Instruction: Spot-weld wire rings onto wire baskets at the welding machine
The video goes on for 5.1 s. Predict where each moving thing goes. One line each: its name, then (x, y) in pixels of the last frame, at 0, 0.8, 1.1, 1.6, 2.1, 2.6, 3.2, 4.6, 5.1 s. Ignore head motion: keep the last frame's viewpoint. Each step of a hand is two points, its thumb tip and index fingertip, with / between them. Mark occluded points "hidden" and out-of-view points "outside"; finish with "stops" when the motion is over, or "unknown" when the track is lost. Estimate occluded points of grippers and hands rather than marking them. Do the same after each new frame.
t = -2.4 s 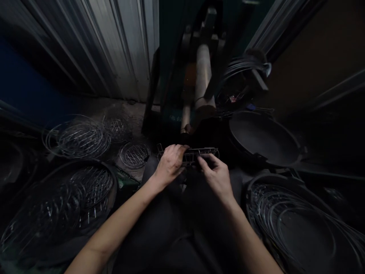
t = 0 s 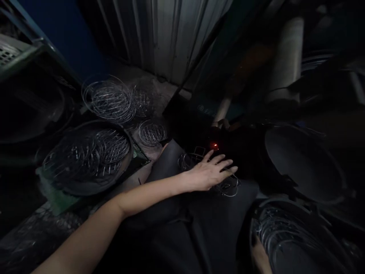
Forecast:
round wire basket: (209, 174) (219, 176) (223, 162) (221, 147) (222, 138) (223, 135) (229, 143) hidden hidden
left hand: (214, 178)/(234, 165) (200, 178)/(211, 158) (205, 168)/(221, 151) (205, 155)/(222, 137) (207, 147)/(224, 128) (207, 143)/(225, 123) (208, 151)/(223, 129) (80, 163)/(73, 161) (95, 144)/(99, 140)
right hand: (246, 234)/(245, 236) (265, 218)/(259, 217) (230, 169)/(225, 171) (227, 147)/(223, 149) (229, 137)/(225, 140) (229, 135)/(225, 138) (262, 171)/(262, 167) unknown

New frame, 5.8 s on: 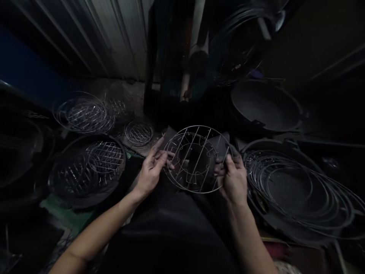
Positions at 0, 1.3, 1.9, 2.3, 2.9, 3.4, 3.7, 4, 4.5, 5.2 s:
round wire basket: (193, 160) (194, 159) (193, 158) (195, 157) (185, 150) (181, 151) (188, 144) (196, 138) (198, 132) (199, 127)
round wire grate: (197, 158) (194, 158) (193, 158) (195, 156) (186, 149) (181, 150) (190, 143) (197, 136) (201, 128) (203, 122)
left hand: (166, 154)/(164, 137) (177, 141)/(181, 135) (183, 141)/(182, 123) (184, 142)/(185, 121) (167, 140)/(160, 118) (160, 146)/(157, 122) (167, 139)/(156, 112) (178, 127)/(175, 102) (180, 111)/(179, 98) (182, 105)/(180, 93)
right hand: (227, 152)/(226, 147) (220, 163)/(218, 156) (217, 166)/(226, 159) (222, 173)/(229, 165) (210, 161)/(217, 153) (199, 164)/(214, 149) (207, 160)/(225, 146) (214, 154)/(231, 144) (224, 135)/(242, 128) (226, 129)/(245, 122)

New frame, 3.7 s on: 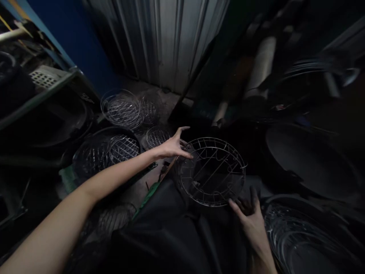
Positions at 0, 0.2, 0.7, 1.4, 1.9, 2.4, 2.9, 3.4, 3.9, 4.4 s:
round wire basket: (212, 172) (223, 169) (227, 163) (230, 159) (219, 165) (196, 152) (198, 146) (200, 148) stops
round wire grate: (213, 170) (224, 167) (230, 160) (234, 155) (221, 163) (197, 149) (198, 141) (199, 143) (203, 143) (202, 141)
left hand: (193, 159)/(189, 129) (209, 152)/(212, 126) (214, 137)/(216, 123) (219, 132)/(218, 118) (207, 141)/(203, 117) (172, 143)/(158, 129) (175, 138)/(161, 127) (176, 138)/(163, 128) (179, 143)/(166, 133) (180, 142)/(163, 130)
right hand: (229, 197)/(250, 188) (238, 194)/(258, 188) (258, 178)/(279, 177) (261, 172)/(284, 172) (243, 182)/(263, 182) (224, 148)/(236, 134) (227, 135)/(234, 126) (228, 134)/(234, 125) (230, 132)/(234, 122) (231, 133)/(234, 122)

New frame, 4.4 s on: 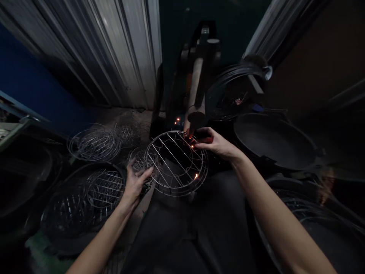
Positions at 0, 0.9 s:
round wire basket: (176, 164) (178, 208)
round wire grate: (174, 159) (173, 203)
left hand: (152, 168)/(137, 158) (142, 202)/(146, 192)
right hand: (196, 145)/(197, 132) (207, 214)/(216, 184)

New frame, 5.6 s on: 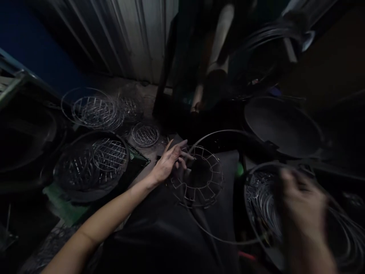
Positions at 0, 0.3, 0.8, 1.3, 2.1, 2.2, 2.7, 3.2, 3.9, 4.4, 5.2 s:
round wire basket: (197, 177) (194, 174) (193, 175) (194, 171) (197, 169) (197, 170) (197, 173) (195, 171) (203, 162) (207, 165) (203, 165)
large wire ring: (231, 186) (194, 175) (193, 175) (194, 171) (197, 168) (197, 169) (197, 172) (196, 169) (206, 157) (210, 160) (204, 161)
left hand: (182, 145)/(188, 140) (168, 153)/(172, 148) (165, 156)/(171, 151) (167, 156)/(172, 150) (169, 157)/(173, 151) (169, 158)/(174, 151) (167, 157)/(173, 152) (191, 156)/(191, 130) (189, 167)/(197, 140) (199, 171)/(208, 149) (189, 172)/(193, 145)
right hand: (262, 168)/(256, 164) (222, 162)/(220, 159) (221, 166)/(218, 161) (225, 175)/(221, 168) (204, 207)/(223, 191) (198, 210)/(224, 192) (202, 208)/(227, 189) (228, 173)/(226, 172) (292, 211)/(287, 210) (244, 201)/(243, 199) (268, 199)/(268, 201)

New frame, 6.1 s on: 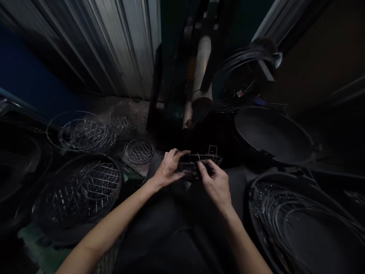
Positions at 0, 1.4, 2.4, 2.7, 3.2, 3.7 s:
round wire basket: (197, 164) (190, 136) (189, 133) (197, 162) (202, 170) (201, 168)
large wire ring: (197, 158) (189, 133) (190, 130) (199, 158) (203, 165) (202, 163)
left hand: (186, 171)/(189, 152) (179, 146)/(181, 130) (173, 143)/(168, 128) (185, 170)/(186, 149) (188, 172)/(189, 150) (189, 171)/(189, 152)
right hand: (199, 162)/(197, 166) (193, 139)/(191, 143) (266, 179)/(262, 178) (265, 202)/(266, 200) (254, 203)/(257, 201) (262, 205)/(258, 205)

